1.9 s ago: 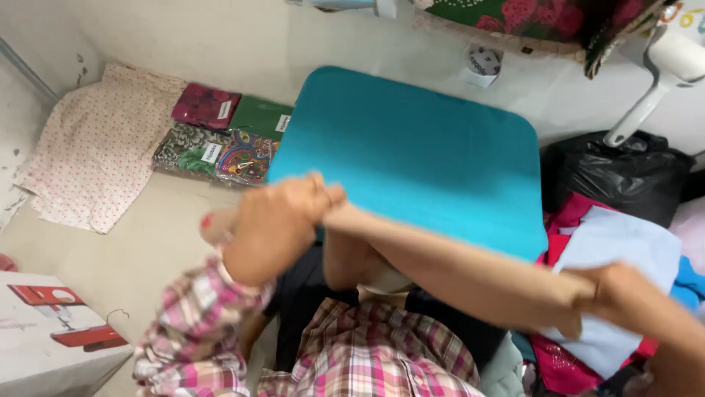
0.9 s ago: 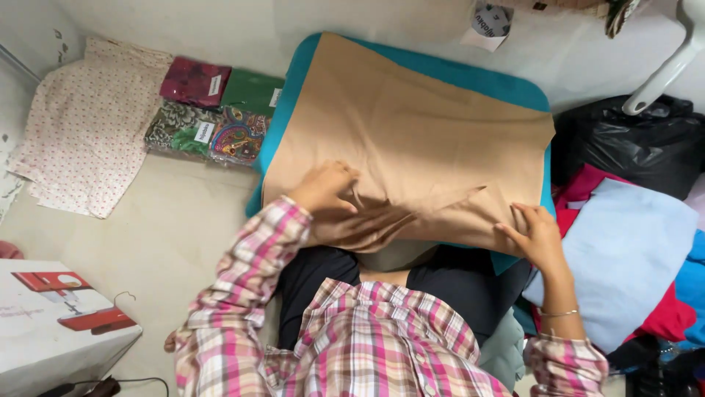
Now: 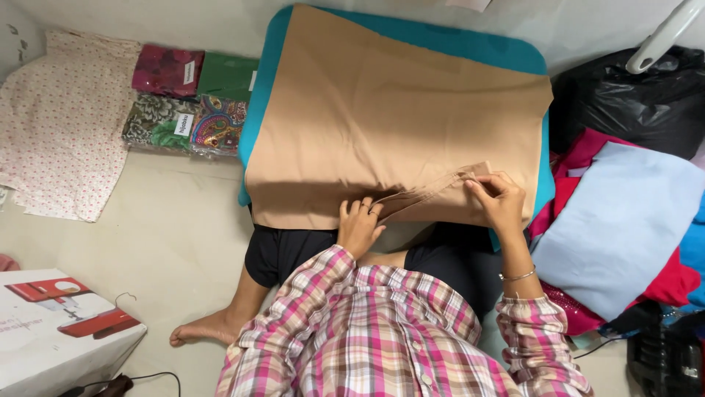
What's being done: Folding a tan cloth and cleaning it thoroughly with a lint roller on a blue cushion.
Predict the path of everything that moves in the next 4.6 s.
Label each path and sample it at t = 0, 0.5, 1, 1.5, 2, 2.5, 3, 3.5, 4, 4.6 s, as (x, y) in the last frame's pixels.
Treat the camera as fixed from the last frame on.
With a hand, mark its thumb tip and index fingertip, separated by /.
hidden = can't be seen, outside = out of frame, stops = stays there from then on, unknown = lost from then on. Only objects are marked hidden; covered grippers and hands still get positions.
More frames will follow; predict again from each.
tan cloth: (397, 127) (400, 132) (400, 145) (394, 143) (403, 140) (404, 143) (403, 141) (406, 140) stops
left hand: (381, 227)/(380, 206) (333, 227)/(339, 221) (267, 225)/(268, 224) (251, 138)/(224, 144) (280, 146)/(290, 137) (286, 158)/(280, 147) (289, 152)/(259, 155) (282, 163)/(259, 168) (262, 170)/(276, 166) (291, 162)/(274, 139)
right hand: (467, 183)/(474, 176) (529, 219)/(534, 218) (602, 240)/(605, 243) (613, 200)/(613, 207) (577, 202)/(582, 207) (574, 210)/(576, 218) (571, 212)/(572, 216) (567, 214)/(569, 218) (565, 216)/(566, 220) (562, 215)/(564, 222)

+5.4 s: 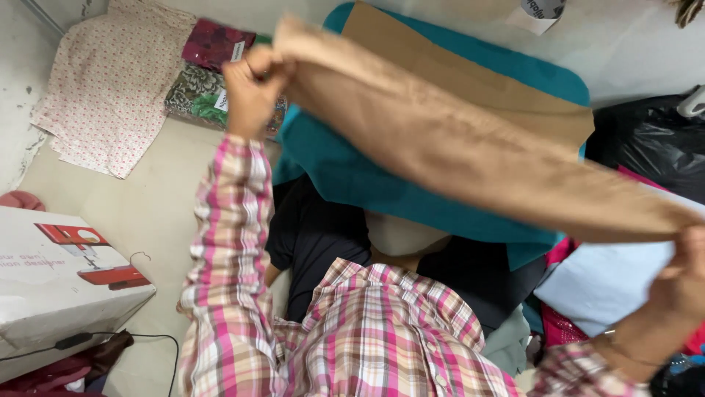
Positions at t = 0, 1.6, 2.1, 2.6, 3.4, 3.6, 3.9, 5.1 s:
tan cloth: (468, 138) (447, 190) (465, 242) (496, 125) (448, 130) (453, 126) (443, 118) (452, 120)
left hand: (296, 59)/(288, 73) (269, 84)/(256, 70) (223, 129)/(227, 126) (393, 27)/outside (392, 54)/(383, 23) (386, 75)/(374, 44) (307, 148)/(293, 135) (391, 124)/(387, 104)

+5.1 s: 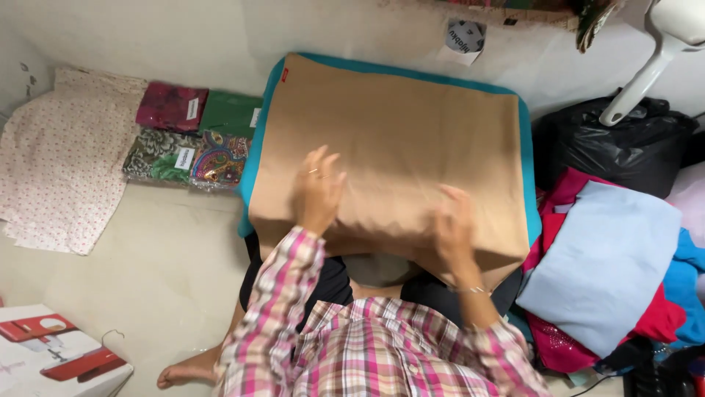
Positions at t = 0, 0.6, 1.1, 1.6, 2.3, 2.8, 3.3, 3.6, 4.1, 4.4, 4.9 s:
white and grey lint roller: (664, 53) (664, 53) (664, 53) (615, 105) (320, 171) (289, 73) (309, 141) (355, 75) (380, 128) (413, 86) (454, 127)
left hand: (339, 174)/(332, 156) (352, 160)/(340, 136) (353, 159)/(339, 134) (315, 156)/(301, 131) (308, 148)/(297, 130) (307, 148)/(293, 129) (311, 155)/(302, 133) stops
right hand: (439, 208)/(445, 190) (433, 129)/(446, 110) (485, 110)/(508, 100) (631, 87)/(618, 117) (378, 207)/(370, 175) (315, 106)/(317, 82) (368, 181)/(364, 151) (371, 109)/(375, 110) (405, 163)/(409, 143) (424, 116)/(429, 97) (460, 166)/(464, 161)

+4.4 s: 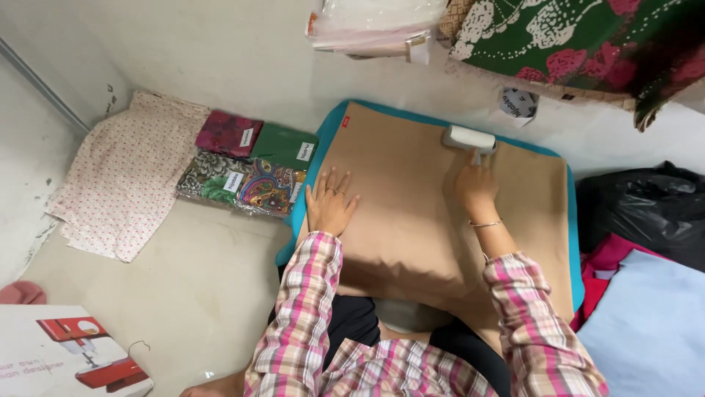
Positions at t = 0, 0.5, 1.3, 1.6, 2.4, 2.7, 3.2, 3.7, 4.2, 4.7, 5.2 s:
white and grey lint roller: (473, 146) (510, 188) (562, 187) (546, 176) (386, 224) (488, 244) (506, 156) (550, 217) (568, 201) (566, 201) (390, 213)
left hand: (358, 196)/(349, 173) (357, 196)/(348, 174) (356, 197)/(346, 175) (351, 196)/(344, 172) (362, 199)/(354, 171) (367, 206)/(356, 177) (362, 205)/(354, 177) (361, 204)/(352, 178) (359, 203)/(350, 178) (361, 204)/(351, 179) (347, 191)/(332, 167)
right hand: (470, 169)/(476, 152) (503, 221)/(506, 216) (548, 214)/(558, 195) (551, 206)/(557, 179) (418, 251)/(403, 225) (498, 288)/(501, 257) (499, 185)/(507, 163) (527, 249)/(536, 229) (543, 235)/(548, 210) (544, 232)/(556, 209) (417, 242)/(408, 214)

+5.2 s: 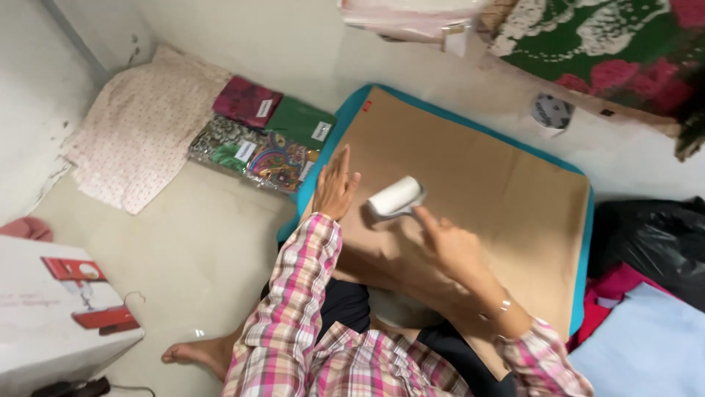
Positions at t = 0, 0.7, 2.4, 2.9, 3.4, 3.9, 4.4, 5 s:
tan cloth: (457, 215) (457, 215) (457, 215) (461, 213) (462, 217) (446, 220) (434, 266) (428, 264)
white and grey lint roller: (401, 203) (431, 246) hidden (690, 224) (693, 225) (696, 227) stops
left hand: (359, 175)/(347, 148) (374, 185)/(364, 157) (373, 180)/(363, 155) (364, 127)/(350, 118) (367, 119)/(363, 121) (355, 121)/(360, 111) (310, 187)/(317, 197) (330, 182)/(323, 155)
right hand: (422, 237)/(418, 208) (449, 288)/(456, 252) unknown

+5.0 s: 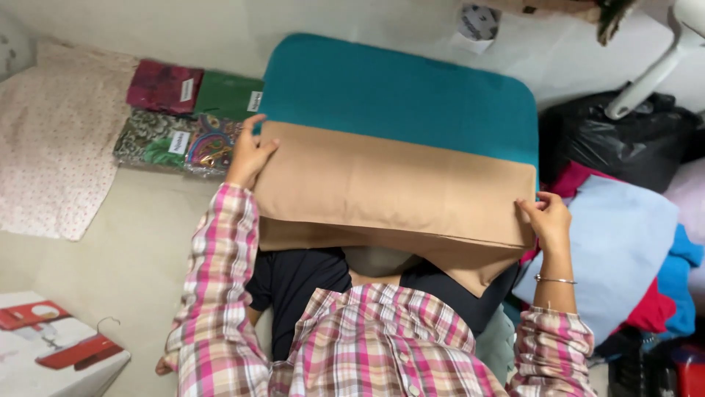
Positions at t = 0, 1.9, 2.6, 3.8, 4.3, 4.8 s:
tan cloth: (394, 198) (432, 152) (399, 157) stops
left hand: (278, 142)/(263, 116) (238, 10)/outside (284, 84)/(273, 67) (322, 97)/(315, 82) (326, 103)/(314, 80) (334, 150)/(341, 134)
right hand: (518, 199)/(539, 195) (642, 96)/(658, 82) (518, 119)/(526, 102) (378, 97)/(387, 81) (445, 105)/(461, 87) (492, 176)/(493, 157)

